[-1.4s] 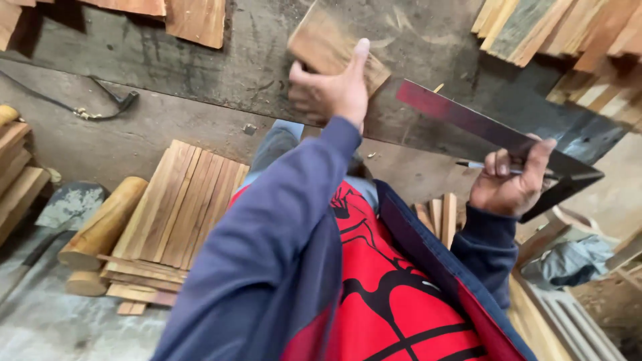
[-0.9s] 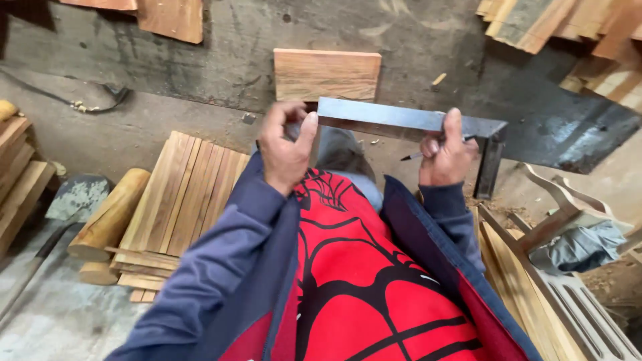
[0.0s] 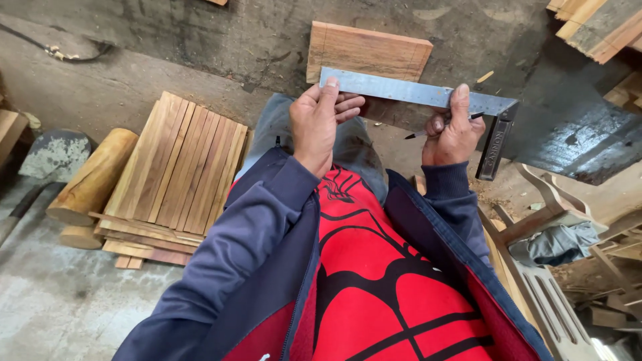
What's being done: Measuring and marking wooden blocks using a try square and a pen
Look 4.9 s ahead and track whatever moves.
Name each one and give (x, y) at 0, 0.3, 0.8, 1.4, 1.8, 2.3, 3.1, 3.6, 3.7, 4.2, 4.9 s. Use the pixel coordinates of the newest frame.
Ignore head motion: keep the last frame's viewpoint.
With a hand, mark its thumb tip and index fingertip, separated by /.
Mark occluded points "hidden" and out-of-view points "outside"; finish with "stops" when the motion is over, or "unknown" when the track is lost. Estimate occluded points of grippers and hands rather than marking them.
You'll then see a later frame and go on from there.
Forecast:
metal try square with black handle: (431, 96) (430, 92) (429, 92) (428, 90) (431, 90) (429, 90) (441, 71) (441, 70) (440, 70) (439, 68) (513, 136)
black pen: (429, 131) (430, 128) (430, 126) (431, 127) (436, 125) (439, 124) (440, 112) (443, 110) (444, 111) (445, 106) (517, 152)
reddish-brown wooden block: (367, 58) (367, 58) (367, 58) (367, 58) (367, 58) (367, 58) (367, 58) (367, 58) (367, 58) (367, 58) (391, 58)
left hand: (333, 82)/(344, 94) (332, 80)/(344, 91) (335, 79)/(348, 88) (337, 78)/(345, 86) (341, 76)/(346, 89) (340, 77)/(345, 88) (344, 53)/(357, 65) (345, 51)/(358, 64) (346, 53)/(359, 63) (347, 55)/(355, 67) (394, 90)/(430, 23)
right hand: (461, 92)/(447, 104) (462, 87)/(449, 101) (463, 85)/(450, 98) (458, 81)/(448, 98) (456, 82)/(446, 99) (449, 83)/(444, 99) (460, 73)/(458, 66) (460, 72)/(461, 64) (461, 72)/(460, 64) (454, 67)/(453, 63) (506, 129)/(507, 141)

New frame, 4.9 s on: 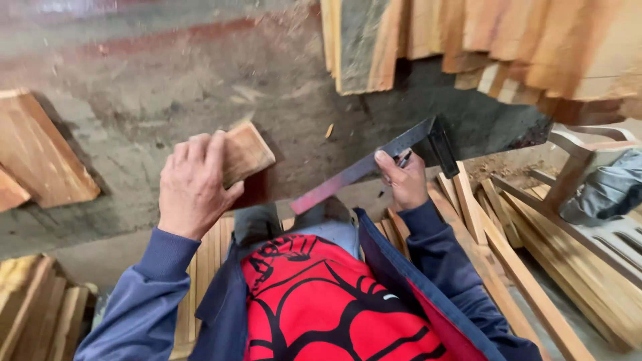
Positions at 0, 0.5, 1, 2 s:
metal try square with black handle: (386, 155) (389, 152) (400, 146) (275, 162)
black pen: (398, 167) (418, 161) (422, 160) (307, 180)
reddish-brown wooden block: (239, 153) (385, 36) stops
pale yellow wooden block: hidden hidden outside (200, 171)
left hand: (239, 183)/(219, 135) outside outside (199, 204)/(217, 202)
right hand: (376, 153)/(384, 162) (399, 140)/(406, 155) (404, 140)/(417, 162) (294, 147)/(295, 145)

